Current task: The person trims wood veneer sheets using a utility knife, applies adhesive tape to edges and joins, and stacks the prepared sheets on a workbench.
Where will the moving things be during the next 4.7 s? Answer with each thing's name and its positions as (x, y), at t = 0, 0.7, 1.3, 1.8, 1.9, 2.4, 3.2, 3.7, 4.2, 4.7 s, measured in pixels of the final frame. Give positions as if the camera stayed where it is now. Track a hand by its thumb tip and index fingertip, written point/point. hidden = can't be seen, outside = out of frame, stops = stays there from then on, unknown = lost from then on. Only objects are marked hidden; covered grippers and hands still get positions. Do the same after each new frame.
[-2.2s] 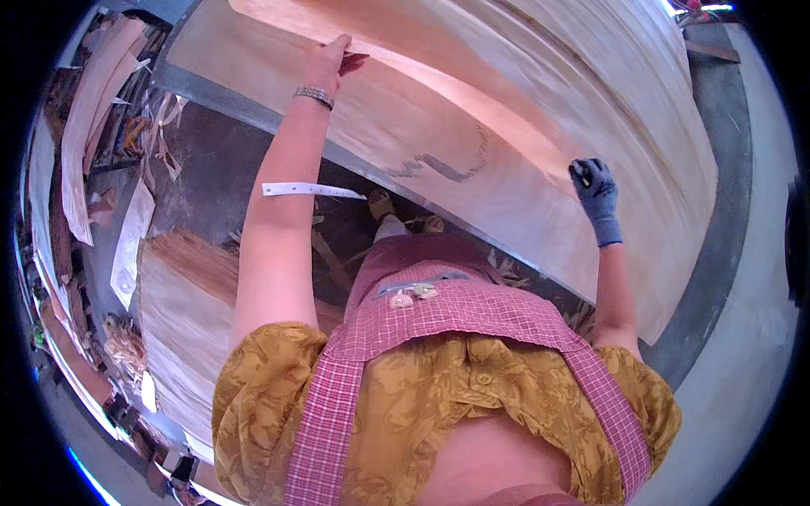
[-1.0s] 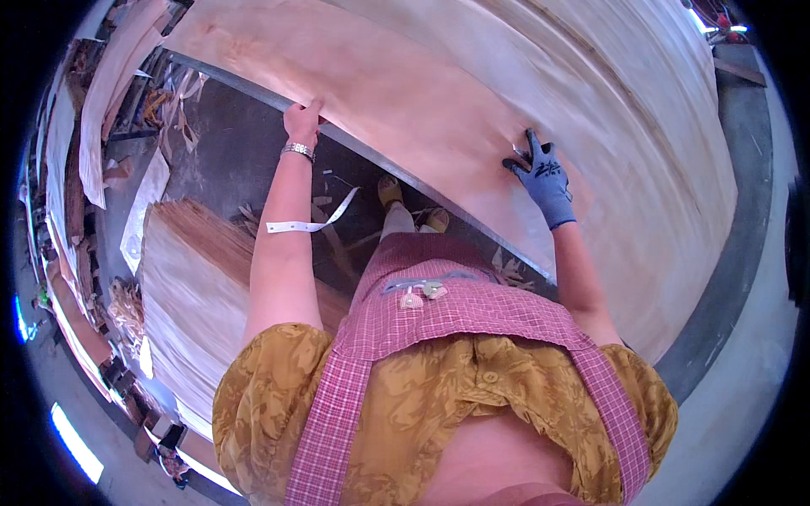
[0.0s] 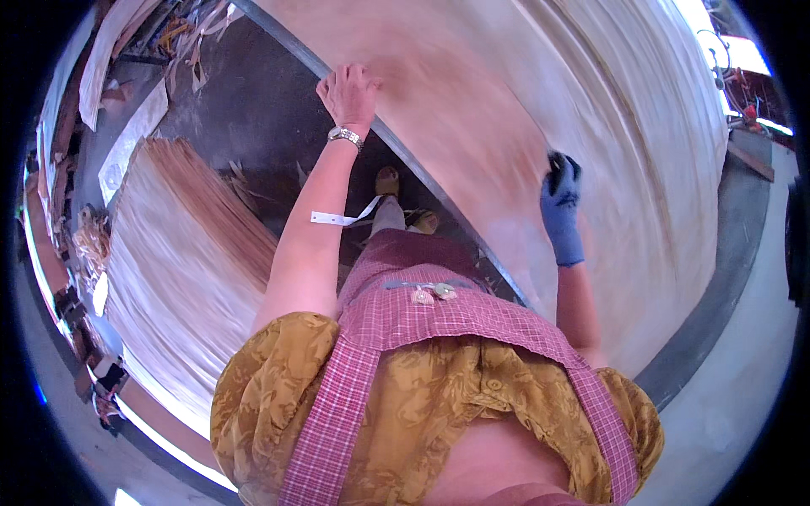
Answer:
long pinkish veneer sheet: (424, 89) (468, 116) (468, 116) (468, 116) (468, 116) (468, 116) (468, 116) (468, 116) (468, 116) (436, 60)
black utility knife: (556, 167) (420, 84) (544, 143) (554, 248) (559, 259) (539, 202) (490, 214) (487, 273) (561, 235) (523, 260)
left hand: (380, 82)/(359, 68) (423, 109)/(386, 52) (465, 133)/(479, 86) (455, 126)/(472, 83) (455, 127)/(471, 84) (455, 128)/(471, 85) (459, 127)/(472, 86) (459, 129)/(474, 85) (458, 126)/(473, 82) (459, 124)/(468, 61)
right hand: (542, 170)/(553, 153) (438, 90)/(431, 81) (545, 149)/(547, 142) (554, 253)/(559, 247) (558, 262)/(562, 255) (539, 209)/(543, 204) (489, 218)/(499, 215) (490, 289)/(493, 276) (557, 241)/(572, 233) (519, 261)/(522, 252)

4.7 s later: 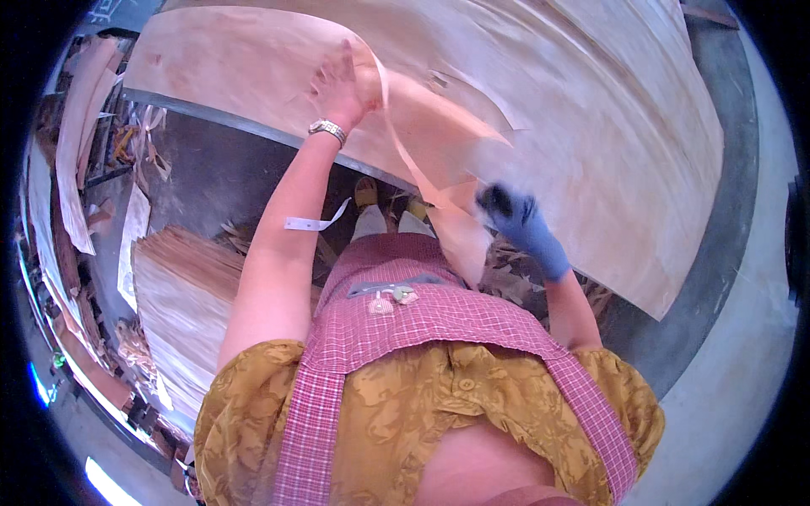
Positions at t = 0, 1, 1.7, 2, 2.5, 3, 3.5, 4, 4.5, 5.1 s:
long pinkish veneer sheet: (278, 70) (226, 78) (173, 91) stops
black utility knife: (491, 200) (446, 114) (457, 111) (370, 162) (400, 240) (466, 172) (481, 192) (467, 202) (542, 144) (533, 150)
white tape strip: (321, 224) (321, 224) (321, 224) (334, 238) (346, 243) (439, 155) (451, 162) (446, 179) (509, 215) (516, 145)
left hand: (374, 101)/(344, 42) (248, 116)/(249, 115) (384, 126)/(382, 90) (382, 115)/(375, 93) (377, 119)/(377, 95) (383, 128)/(390, 99) (424, 187)/(441, 163) (433, 219)/(456, 192) (486, 163)/(497, 132) (498, 167)/(518, 137)
right hand: (487, 203)/(486, 192) (444, 116)/(453, 116) (443, 121)/(444, 110) (361, 183)/(353, 168) (390, 243)/(387, 230) (448, 177)/(443, 182) (471, 192)/(473, 189) (458, 203)/(457, 200) (527, 144)/(523, 141) (516, 156)/(515, 162)

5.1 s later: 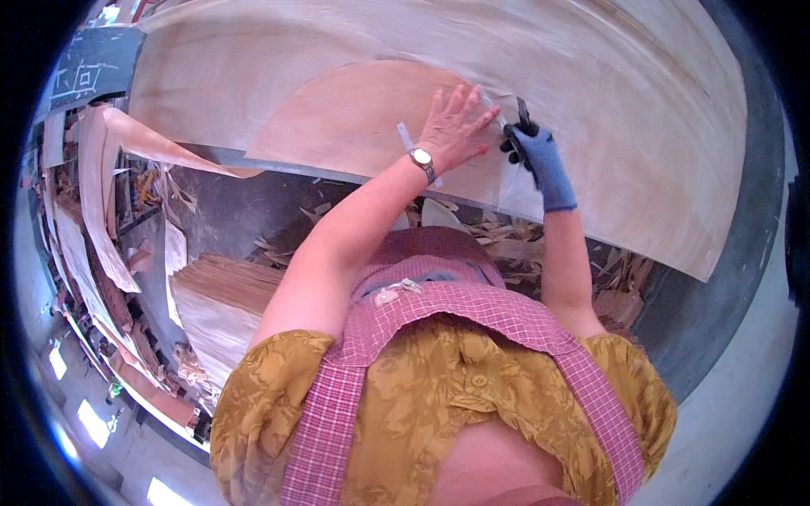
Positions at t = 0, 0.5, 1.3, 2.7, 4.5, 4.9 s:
long pinkish veneer sheet: (154, 142) (154, 142) (154, 142) (154, 142) (125, 191) (90, 169)
black utility knife: (524, 116) (465, 102) (398, 57) (356, 77) (188, 150) (131, 119)
white tape strip: (496, 116) (441, 93) (390, 68) (353, 82) hidden hidden
left hand: (486, 144)/(500, 106) (398, 117)/(400, 86) (337, 104)/(345, 80) (315, 123)/(306, 99) (139, 199)/(141, 194) (89, 189)/(90, 187)
right hand: (505, 127)/(508, 134) (438, 106)/(438, 102) (385, 72)/(391, 76) (347, 82)/(356, 74) (182, 156)/(188, 150) (127, 104)/(127, 115)

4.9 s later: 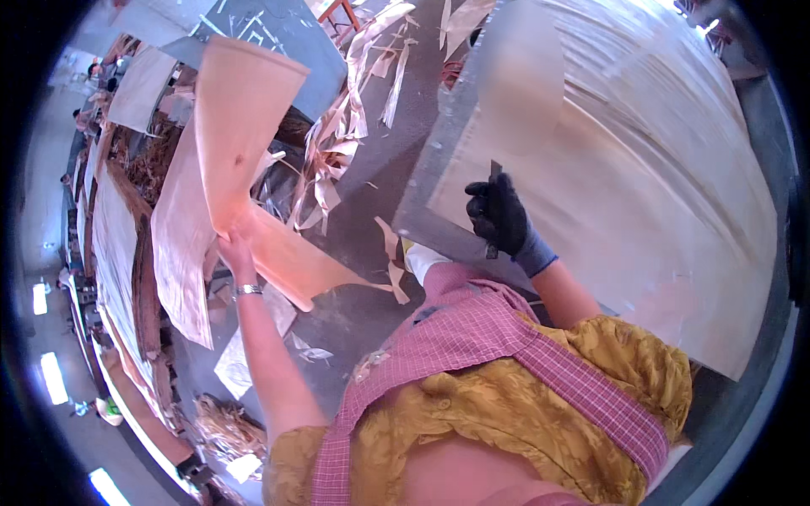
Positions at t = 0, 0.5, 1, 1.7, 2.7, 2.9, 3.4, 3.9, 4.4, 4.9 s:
long pinkish veneer sheet: (240, 196) (243, 137) (176, 142) (188, 78) hidden hidden hidden hidden hidden hidden
black utility knife: (494, 209) (364, 119) (303, 66) (338, 11) (452, 8) (459, 14) (459, 17) (457, 9) outside outside
left hand: (230, 226)/(229, 223) (208, 159)/(211, 154) (183, 136)/(174, 131) (330, 13)/(338, 11) (443, 0)/(465, 2) (450, 5)/(473, 8) (453, 14)/(478, 18) (456, 9)/(472, 17) outside/(464, 2) outside
right hand: (492, 180)/(466, 190) (368, 104)/(360, 108) (296, 63)/(306, 60) (340, 3)/(340, 14) (457, 6)/(461, 11) (467, 17)/(470, 20) (454, 22)/(466, 21) (455, 14)/(471, 10) (474, 9)/(479, 12) outside

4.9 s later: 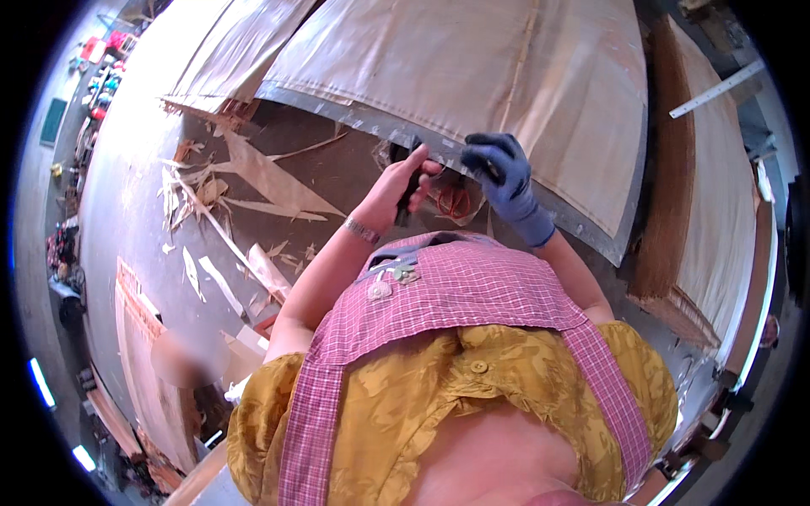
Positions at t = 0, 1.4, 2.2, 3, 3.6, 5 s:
black utility knife: (410, 186) (421, 183) (421, 185) (423, 187) (423, 187) (362, 202)
metal knife blade: hidden (458, 130) (462, 129) (463, 129) (462, 128) (417, 189)
left hand: (434, 159)/(433, 178) (426, 169)/(436, 182) (428, 171)/(438, 184) (430, 170)/(439, 184) (430, 169)/(440, 183) (367, 200)/(365, 212)
right hand: (475, 163)/(475, 146) (451, 139)/(450, 140) (453, 139)/(452, 141) (453, 138)/(452, 142) (448, 141)/(451, 142) (421, 195)/(416, 181)

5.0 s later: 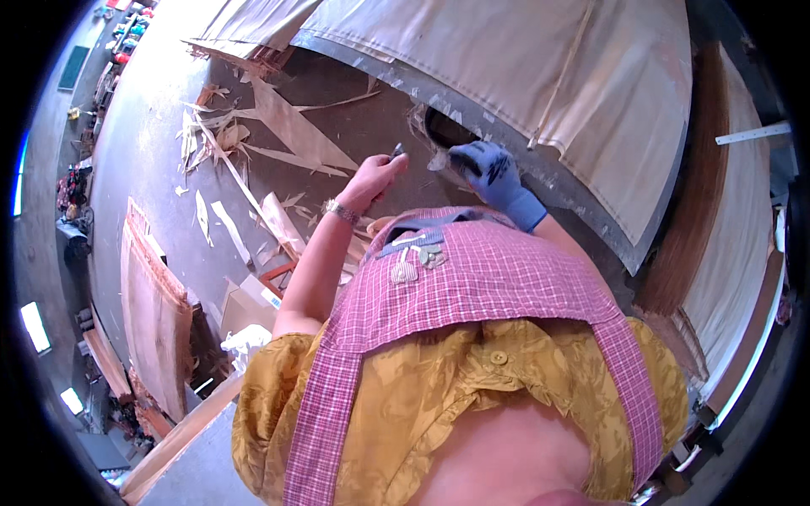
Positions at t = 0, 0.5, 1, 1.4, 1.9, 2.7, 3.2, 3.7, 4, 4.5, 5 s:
black utility knife: (390, 164) (404, 175) (411, 180) (411, 180) (413, 181) (437, 174) (430, 190) (433, 184) (431, 185) (440, 176) (447, 172)
metal knife blade: (451, 159) (448, 153) (456, 142) (460, 139) (464, 140) (464, 149) (465, 152) hidden hidden hidden hidden
left hand: (396, 163)/(391, 175) (432, 170)/(416, 177) (429, 157)/(443, 170) (428, 154)/(446, 171) (429, 156)/(448, 171) (444, 169)/(457, 138) (453, 172)/(463, 141) (452, 172)/(460, 140) (451, 166)/(457, 136) (460, 164)/(468, 131) (465, 163)/(471, 131)
right hand: (454, 166)/(450, 150) (469, 137)/(464, 129) (484, 127)/(479, 135) (488, 124)/(484, 135) (490, 125)/(488, 137) (479, 141)/(476, 139) (476, 143)/(472, 150) (473, 142)/(470, 148) (491, 133)/(487, 124) (464, 158)/(470, 142) (471, 158)/(479, 143)

